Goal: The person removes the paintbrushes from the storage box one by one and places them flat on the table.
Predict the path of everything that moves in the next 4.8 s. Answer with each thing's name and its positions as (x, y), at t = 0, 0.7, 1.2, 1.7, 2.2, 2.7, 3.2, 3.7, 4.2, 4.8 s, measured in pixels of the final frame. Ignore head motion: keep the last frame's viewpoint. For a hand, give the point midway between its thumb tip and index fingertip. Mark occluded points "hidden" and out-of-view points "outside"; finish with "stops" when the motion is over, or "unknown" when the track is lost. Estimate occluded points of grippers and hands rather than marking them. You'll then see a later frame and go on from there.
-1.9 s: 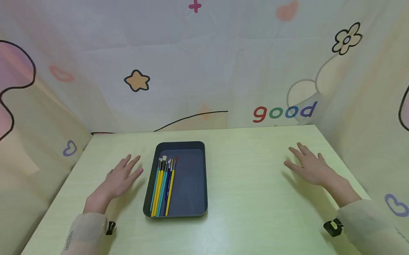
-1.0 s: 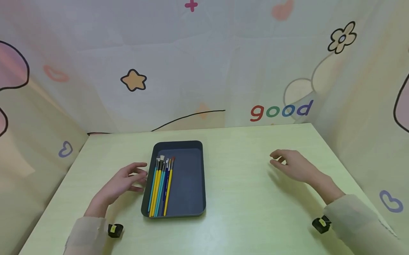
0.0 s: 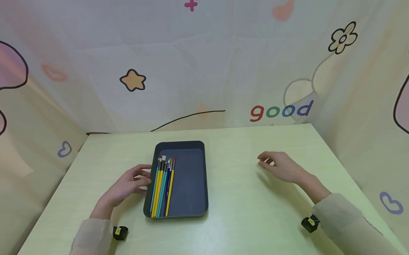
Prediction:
dark gray storage tray: (178, 179) (190, 180) (196, 179) stops
dark blue paintbrush: (167, 185) (167, 185) (167, 185) (167, 185) (167, 185) (167, 185) (173, 186) (176, 186) (179, 186) (182, 186)
left hand: (157, 169) (168, 171) (173, 172) stops
right hand: (256, 160) (247, 155) (233, 158) (218, 162) (205, 165) (199, 165) (190, 169) (183, 173) (179, 176) (183, 173)

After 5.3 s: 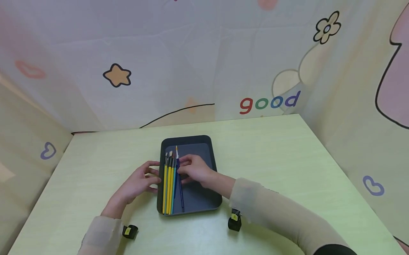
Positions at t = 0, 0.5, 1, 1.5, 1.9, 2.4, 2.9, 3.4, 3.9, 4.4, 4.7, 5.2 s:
dark gray storage tray: (188, 174) (184, 175) (179, 174) stops
dark blue paintbrush: (180, 178) (191, 173) (206, 168) (214, 169) stops
left hand: (166, 167) (163, 168) (158, 168) stops
right hand: (182, 163) (192, 158) (206, 153) (214, 156) (215, 157) (215, 158) (216, 158) (214, 157) (202, 154) (186, 164) (180, 168) (172, 171)

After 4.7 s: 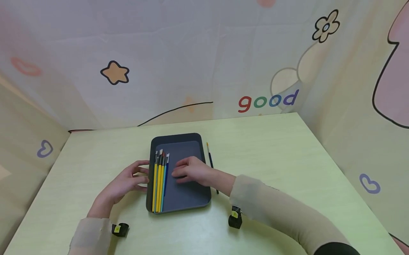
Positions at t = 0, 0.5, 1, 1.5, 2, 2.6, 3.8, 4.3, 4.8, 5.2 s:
thin yellow paintbrush with brown bristles: (162, 182) (162, 182) (162, 182) (159, 180) (162, 179) (169, 175) (204, 167) (216, 169) (225, 167) (226, 167)
right hand: (178, 167) (170, 169) (166, 169) (162, 170) (165, 167) (171, 162) (203, 155) (214, 158) (223, 157) (224, 157)

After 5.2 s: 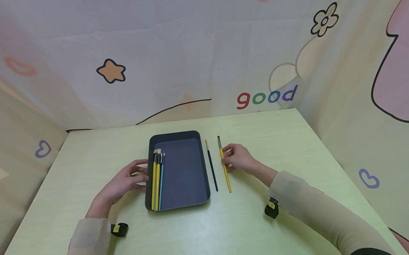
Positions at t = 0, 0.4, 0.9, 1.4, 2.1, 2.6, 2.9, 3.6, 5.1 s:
right hand: (223, 155) (222, 156) (222, 155) (222, 152) (204, 149) (190, 157) (181, 163) (169, 164) (159, 169)

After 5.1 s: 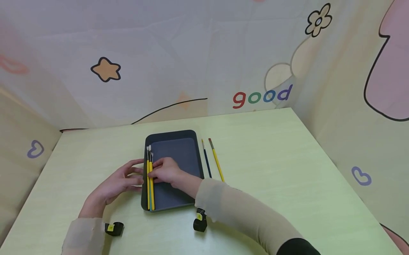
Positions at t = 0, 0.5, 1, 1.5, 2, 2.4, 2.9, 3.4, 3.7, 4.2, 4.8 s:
thick yellow paintbrush with white bristles: (151, 178) (152, 178) (157, 175) (165, 171) (177, 168) (193, 163) (213, 162) (225, 163) stops
right hand: (155, 169) (156, 169) (161, 165) (168, 161) (179, 157) (194, 153) (213, 152) (224, 154) stops

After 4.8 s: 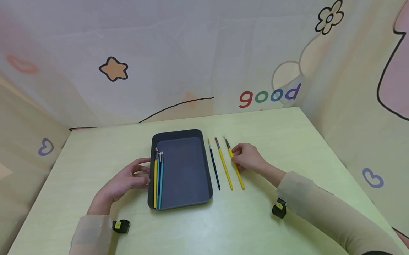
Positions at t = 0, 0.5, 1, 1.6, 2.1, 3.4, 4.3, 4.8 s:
right hand: (232, 154) (235, 151) (230, 152) (207, 151) (187, 158) (166, 166) (161, 168) (164, 166)

